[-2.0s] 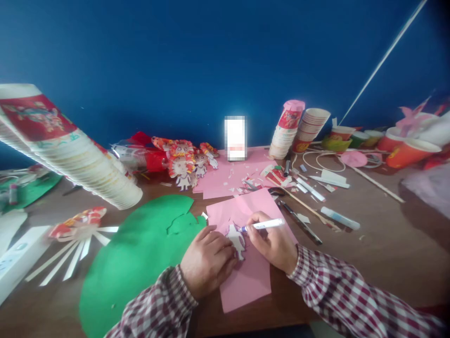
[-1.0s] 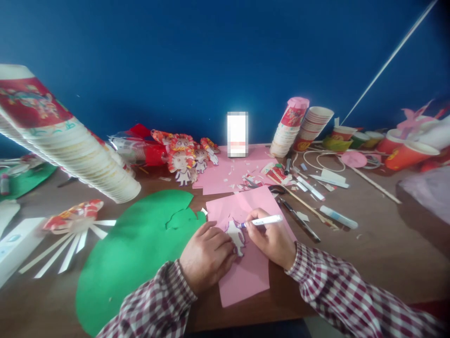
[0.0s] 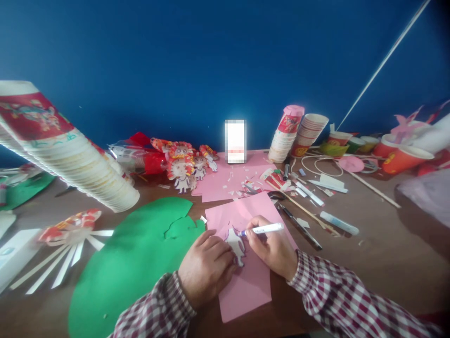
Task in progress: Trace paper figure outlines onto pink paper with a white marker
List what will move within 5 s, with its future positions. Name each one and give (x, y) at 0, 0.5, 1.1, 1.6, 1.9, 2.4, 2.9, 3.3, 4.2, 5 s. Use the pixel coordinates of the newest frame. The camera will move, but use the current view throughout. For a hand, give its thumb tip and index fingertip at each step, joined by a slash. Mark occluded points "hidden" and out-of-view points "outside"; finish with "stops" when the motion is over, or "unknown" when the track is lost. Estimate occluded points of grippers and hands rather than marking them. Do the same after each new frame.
white marker with purple tip: (262, 230) (269, 227) (268, 239) (266, 238) stops
left hand: (236, 262)/(236, 261) (184, 224)/(192, 219) (192, 220)/(190, 213) (190, 217)/(187, 214) (186, 216)/(182, 210) (186, 218)/(181, 210) (187, 218)/(182, 212) (187, 218)/(182, 211) (184, 217)/(179, 208) (187, 218)/(183, 214)
right hand: (249, 231)/(249, 235) (257, 223)/(250, 214) (256, 233)/(247, 223) (254, 233)/(247, 222) (255, 233)/(248, 222) (255, 233)/(247, 224) (256, 231)/(248, 220) stops

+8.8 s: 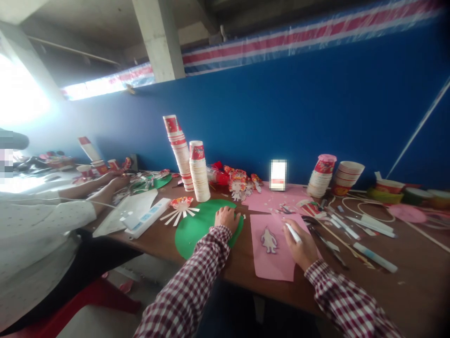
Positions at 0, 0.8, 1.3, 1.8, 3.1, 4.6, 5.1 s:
left hand: (240, 213)/(236, 212) (240, 213)/(236, 212) (240, 213)/(235, 212) (240, 215)/(237, 212) (274, 258)/(275, 249) stops

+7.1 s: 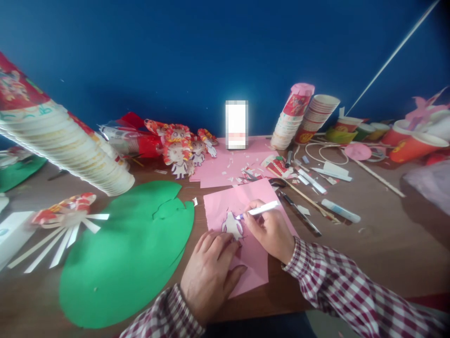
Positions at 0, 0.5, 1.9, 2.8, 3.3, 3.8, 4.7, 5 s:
white marker with purple tip: (258, 210) (257, 210) (258, 213) (261, 213) (251, 205) stops
right hand: (246, 214)/(246, 218) (246, 214)/(245, 218) (245, 218)/(244, 221) (245, 218)/(245, 220) (239, 212)/(240, 216) (238, 212)/(235, 214) stops

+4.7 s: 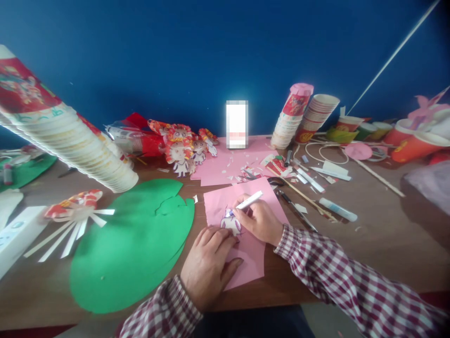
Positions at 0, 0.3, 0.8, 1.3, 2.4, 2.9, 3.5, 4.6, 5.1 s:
white marker with purple tip: (247, 202) (246, 202) (246, 202) (246, 202) (247, 202) (256, 196) (251, 202) (255, 196) (259, 196)
right hand: (235, 209)/(234, 213) (235, 210)/(234, 213) (235, 210)/(234, 213) (236, 210)/(236, 214) (238, 212)/(239, 215) (244, 201)/(247, 206) (240, 209)/(242, 215) (244, 200)/(249, 210) (246, 199)/(251, 209)

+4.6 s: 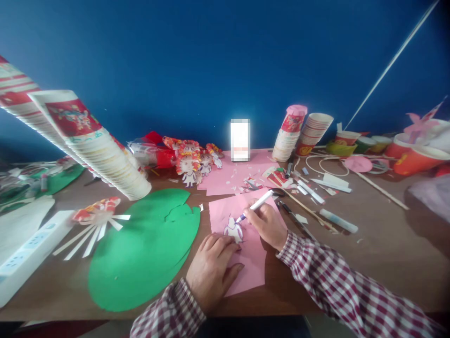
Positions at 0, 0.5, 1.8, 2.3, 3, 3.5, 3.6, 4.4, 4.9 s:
right hand: (245, 209)/(250, 218) (247, 208)/(251, 217) (249, 214)/(249, 216) (246, 218)/(247, 223) (244, 218)/(245, 224) (244, 218)/(244, 225) (243, 218)/(245, 225) (246, 216)/(247, 224) (245, 216)/(249, 225)

